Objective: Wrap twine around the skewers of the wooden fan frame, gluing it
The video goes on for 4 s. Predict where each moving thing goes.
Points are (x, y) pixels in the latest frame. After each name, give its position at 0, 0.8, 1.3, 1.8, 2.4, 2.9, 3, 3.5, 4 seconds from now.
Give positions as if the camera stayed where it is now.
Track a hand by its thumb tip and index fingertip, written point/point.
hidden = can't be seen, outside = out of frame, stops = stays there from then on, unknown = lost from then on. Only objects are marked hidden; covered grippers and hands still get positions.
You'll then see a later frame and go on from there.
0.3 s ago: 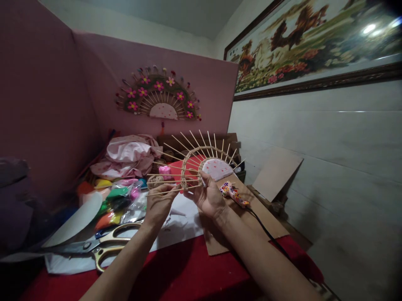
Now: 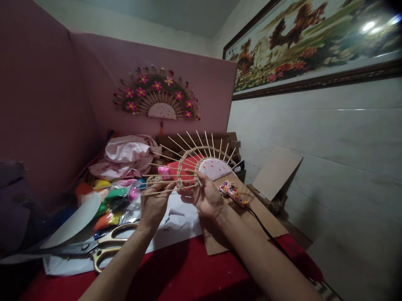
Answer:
wooden skewer fan frame: (202, 164) (210, 162) (209, 161) (194, 165) (196, 164) (202, 162) (202, 162) (203, 162) (193, 165)
strand of jute twine: (176, 184) (172, 178) (171, 175) (175, 186) (176, 186) (168, 180) (168, 179) (166, 178) (170, 185)
left hand: (175, 182)/(175, 182) (157, 178)/(159, 179) (158, 176)/(158, 176) (171, 182)/(171, 184) (171, 182)/(169, 185) (154, 174)/(154, 176) (152, 173)/(152, 176) (151, 174)/(151, 175) (163, 177)/(162, 177)
right hand: (197, 172)/(187, 172) (202, 170)/(196, 170) (203, 171)/(196, 167) (193, 179)/(181, 177) (193, 178)/(182, 177) (197, 173)/(188, 171) (198, 173)/(189, 171) (198, 174)/(195, 177) (195, 180)/(184, 181)

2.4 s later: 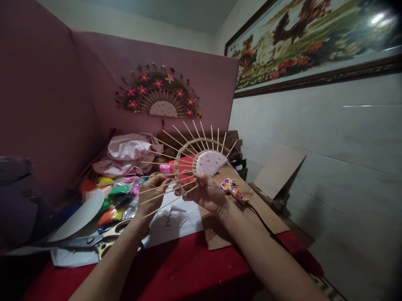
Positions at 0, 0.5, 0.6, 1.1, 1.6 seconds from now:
strand of jute twine: (177, 183) (170, 177) (169, 176) (168, 175) (172, 182)
left hand: (172, 179)/(171, 182) (156, 170)/(156, 173) (154, 170)/(154, 172) (153, 170)/(152, 172) (165, 174)/(163, 174)
right hand: (194, 175)/(183, 174) (198, 170)/(189, 168) (199, 170)/(190, 168) (199, 171)/(197, 174) (196, 177)/(185, 178)

